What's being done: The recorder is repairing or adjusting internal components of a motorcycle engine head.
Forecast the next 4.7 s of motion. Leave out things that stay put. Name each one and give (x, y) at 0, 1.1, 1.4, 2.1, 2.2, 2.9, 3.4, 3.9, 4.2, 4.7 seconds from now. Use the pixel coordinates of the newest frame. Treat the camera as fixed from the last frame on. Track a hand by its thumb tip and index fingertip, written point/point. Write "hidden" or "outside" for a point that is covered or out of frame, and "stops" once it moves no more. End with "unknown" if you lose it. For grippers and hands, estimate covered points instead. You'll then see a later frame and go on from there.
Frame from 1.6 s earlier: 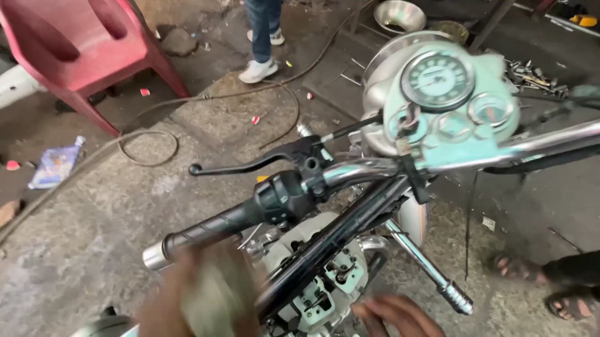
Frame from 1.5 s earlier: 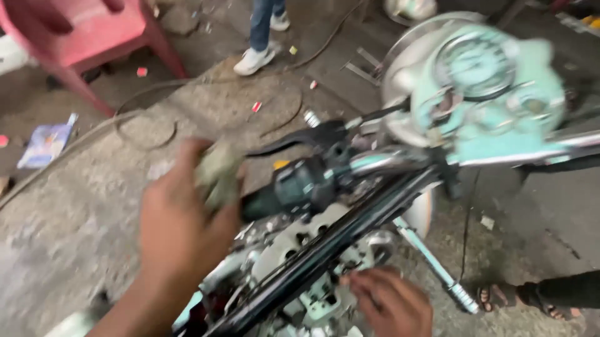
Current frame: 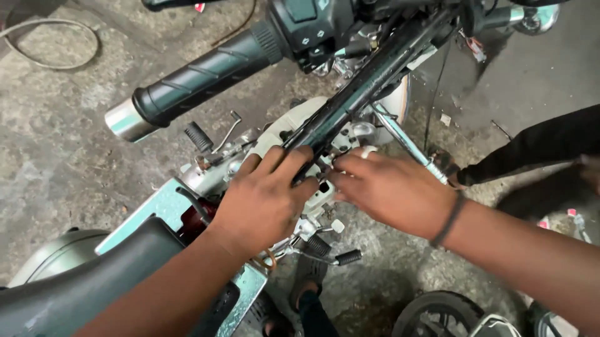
left hand: (295, 202)/(306, 190) (310, 248)/(311, 184) (312, 246)/(310, 196) (313, 244)/(315, 194) (312, 245)/(312, 190) (313, 241)/(315, 185) (315, 243)/(314, 190) (314, 241)/(314, 193) (315, 239)/(318, 187) (314, 243)/(313, 194)
right hand: (340, 180)/(331, 162) (321, 187)/(337, 180) (315, 200)/(325, 181) (318, 203)/(318, 191) (318, 188)/(316, 181) (346, 178)/(361, 201) (324, 202)/(326, 172) (324, 196)/(324, 185) (331, 196)/(339, 181) (329, 190)/(337, 183)

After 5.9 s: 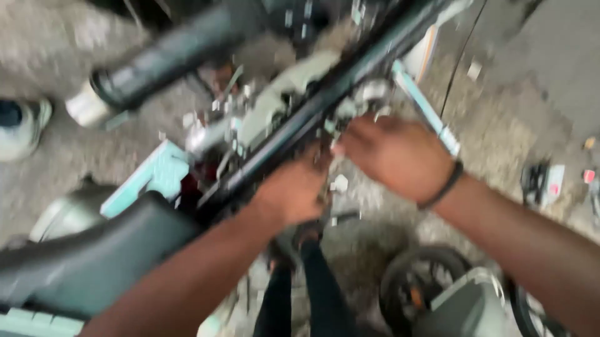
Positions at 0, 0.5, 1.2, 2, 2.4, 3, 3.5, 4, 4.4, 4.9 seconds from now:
crumpled olive-grey rag: hidden hidden hidden hidden hidden hidden (276, 108) (290, 104) (285, 112) (284, 114)
small metal Allen key: hidden hidden hidden hidden hidden hidden (362, 95) (376, 94) (373, 94) (360, 106)
left hand: (324, 201)/(328, 148) (326, 203)/(328, 156) (327, 203)/(326, 161) (328, 207)/(329, 163) (324, 212)/(322, 163) (311, 190)/(312, 160) (288, 97)/(270, 94) (293, 100)/(276, 100) (292, 100)/(274, 101) (294, 105)/(276, 105)
right hand: (354, 153)/(340, 137) (327, 153)/(339, 155) (327, 172)/(334, 158) (354, 168)/(339, 155) (318, 151)/(336, 155) (395, 108)/(402, 108) (378, 95)/(385, 95) (380, 93)/(387, 95) (384, 103)/(392, 103) (365, 90)/(384, 100)

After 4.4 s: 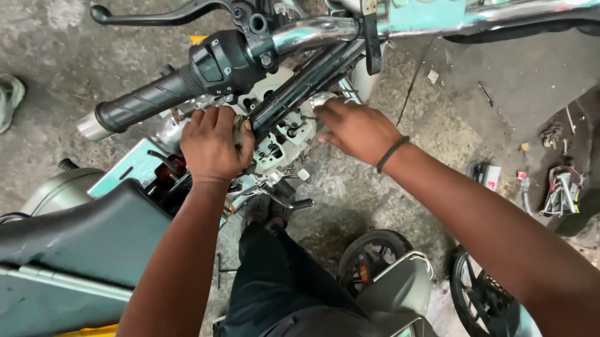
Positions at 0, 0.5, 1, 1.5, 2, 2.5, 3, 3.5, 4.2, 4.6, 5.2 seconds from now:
right hand: (316, 126)/(326, 125) (306, 113)/(322, 121) (310, 119)/(322, 121) (312, 110)/(318, 119) (307, 116)/(317, 123) (307, 119)/(311, 112) (311, 109)/(317, 119) (308, 125)/(317, 125) (321, 102)/(327, 114) (317, 113)/(318, 122) (308, 118)/(317, 116)

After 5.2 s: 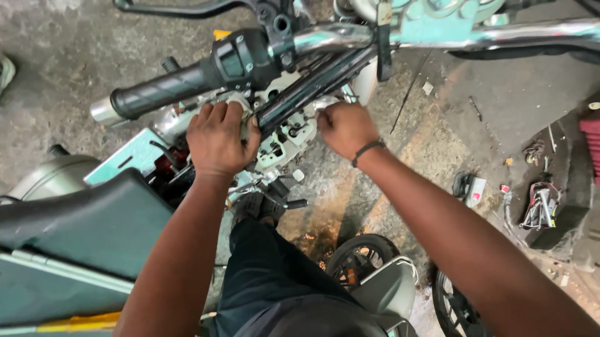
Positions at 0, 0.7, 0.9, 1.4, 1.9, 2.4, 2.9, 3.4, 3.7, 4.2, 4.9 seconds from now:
crumpled olive-grey rag: (246, 124) (246, 122) (244, 125) (246, 121) (247, 119) (257, 122) (258, 119) (262, 118) (266, 124) (266, 116) hidden
left hand: (252, 118)/(239, 115) (251, 120)/(238, 116) (253, 119)/(239, 116) (252, 117)/(239, 114) (253, 117)/(240, 112) (261, 122)/(250, 115) (263, 120)/(250, 109) (267, 117)/(254, 113) (266, 116)/(254, 113) (267, 115)/(255, 113) (335, 131)/(334, 115)
right hand: (316, 115)/(324, 114) (320, 115)/(329, 117) (320, 125)/(328, 123) (328, 115)/(325, 107) (321, 130)/(324, 120) (294, 126)/(304, 118) (295, 122)/(305, 112) (295, 119)/(307, 112) (295, 121)/(306, 110) (295, 118)/(305, 112) (303, 119)/(309, 116)

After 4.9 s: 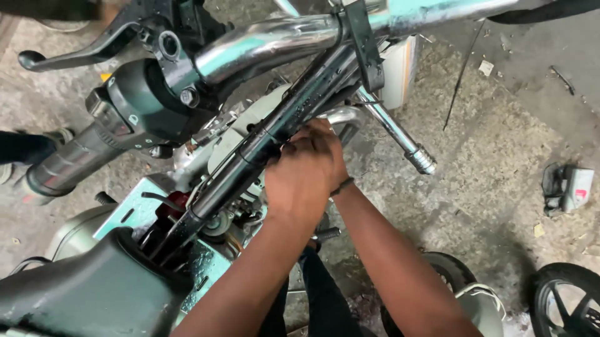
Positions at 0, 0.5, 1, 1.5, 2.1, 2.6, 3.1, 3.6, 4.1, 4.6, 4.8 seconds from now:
crumpled olive-grey rag: hidden hidden hidden (155, 161) (130, 197) (72, 297) (2, 322) hidden hidden hidden hidden
left hand: (324, 159)/(317, 141) (160, 144)/(171, 156) (172, 140)/(173, 156) (185, 139)/(161, 151) (156, 181)/(124, 170) (106, 294)/(88, 262) (247, 232)/(257, 214) (256, 166)/(268, 147) (257, 161)/(267, 148) (270, 165)/(276, 146) (264, 169)/(271, 154)
right hand: (292, 145)/(297, 141) (285, 140)/(297, 133) (285, 139)/(292, 130) (282, 131)/(291, 121) (300, 133)/(303, 124) (294, 134)/(299, 120) (299, 145)/(300, 132) (295, 146)/(303, 135) (296, 136)/(307, 124) stops

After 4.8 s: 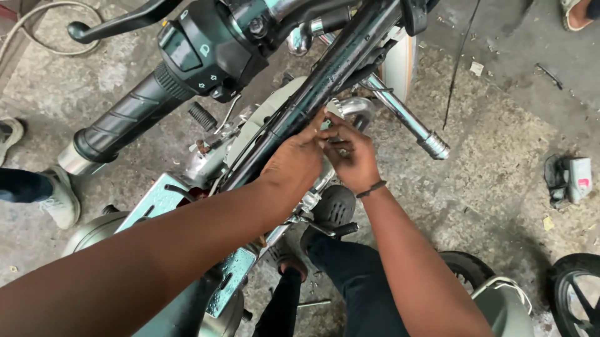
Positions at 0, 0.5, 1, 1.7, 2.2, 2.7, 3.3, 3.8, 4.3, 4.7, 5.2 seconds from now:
left hand: (291, 174)/(296, 159) (278, 177)/(289, 164) (288, 179)/(295, 160) (292, 175)/(294, 159) (291, 174)/(290, 162) (285, 170)/(293, 157) (287, 168)/(289, 157) (282, 172)/(287, 164) (285, 179)/(285, 157) stops
right hand: (320, 143)/(326, 125) (319, 146)/(323, 126) (318, 146)/(321, 132) (318, 137)/(328, 122) (317, 126)/(328, 118) (318, 127)/(326, 116) (319, 123)/(325, 116) (322, 124)/(329, 120) (325, 123)/(333, 120) (322, 125)/(333, 118) (318, 126)/(324, 119)

